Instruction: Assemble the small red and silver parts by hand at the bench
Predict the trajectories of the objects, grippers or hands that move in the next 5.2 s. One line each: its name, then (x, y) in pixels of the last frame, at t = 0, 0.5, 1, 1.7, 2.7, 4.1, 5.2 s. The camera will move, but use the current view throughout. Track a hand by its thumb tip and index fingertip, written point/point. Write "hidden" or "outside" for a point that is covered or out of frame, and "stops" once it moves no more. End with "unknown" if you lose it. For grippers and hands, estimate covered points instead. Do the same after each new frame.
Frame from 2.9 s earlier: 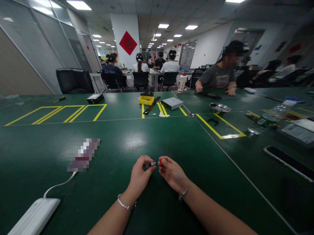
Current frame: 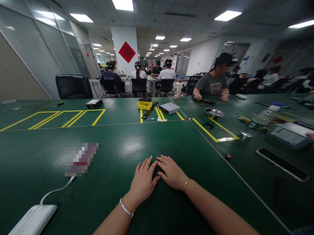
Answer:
small red plastic cap: (229, 157) (229, 157) (229, 157) (229, 157) hidden hidden (160, 162)
small silver metal part: (227, 157) hidden hidden (158, 162) (150, 161) (152, 164) (150, 167)
left hand: (157, 176)/(158, 162) (158, 177)/(158, 164) (157, 177)/(161, 169) (159, 176)/(157, 162) (151, 163)/(150, 161) (150, 160)/(153, 172) (153, 171)/(152, 167)
right hand: (160, 172)/(156, 161) (224, 151)/(235, 153) (225, 154)/(228, 155) (165, 163)/(163, 159) unknown

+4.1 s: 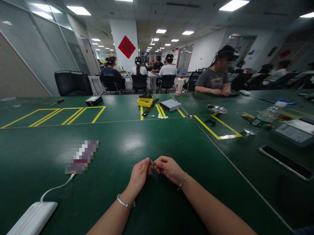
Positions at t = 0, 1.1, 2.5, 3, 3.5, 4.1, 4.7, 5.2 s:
small red plastic cap: hidden (160, 161) (151, 162) (154, 160) (190, 156) (230, 152) stops
small silver metal part: (152, 163) (149, 166) (148, 163) (153, 162) (191, 157) (228, 152) (228, 152) (220, 148)
left hand: (149, 158)/(153, 170) (153, 169)/(152, 165) (146, 167)/(145, 165) (150, 166)/(149, 159) (146, 163)/(145, 154) (152, 167)/(153, 157) (152, 168)/(154, 162) (152, 164)/(151, 170)
right hand: (157, 163)/(156, 164) (161, 155)/(159, 161) (157, 162)/(150, 162) (157, 159)/(156, 157) unknown

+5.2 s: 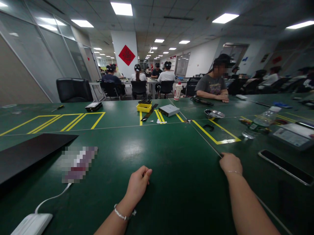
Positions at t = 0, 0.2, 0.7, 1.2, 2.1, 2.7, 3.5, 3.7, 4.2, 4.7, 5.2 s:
small red plastic cap: (228, 158) (228, 158) (228, 158) (228, 158) hidden hidden hidden (155, 167) stops
small silver metal part: (219, 153) (215, 151) (209, 147) (154, 172) (147, 164) (146, 165) (150, 168) stops
left hand: (151, 170)/(150, 177) (151, 171)/(150, 178) (152, 170)/(153, 175) (154, 172)/(154, 173) (148, 167)/(148, 163) (144, 163)/(148, 169) (151, 172)/(150, 168) (151, 172)/(149, 169) (148, 166)/(150, 173) (148, 166)/(149, 173) (151, 171)/(149, 172)
right hand: (225, 159)/(221, 154) (224, 155)/(221, 153) (207, 149)/(207, 147) (156, 178)/(155, 169) (220, 157)/(218, 156) (154, 167)/(154, 168) (157, 170)/(157, 166) (156, 171)/(156, 166) (156, 171)/(156, 166) (156, 170)/(154, 167) (158, 167)/(154, 166)

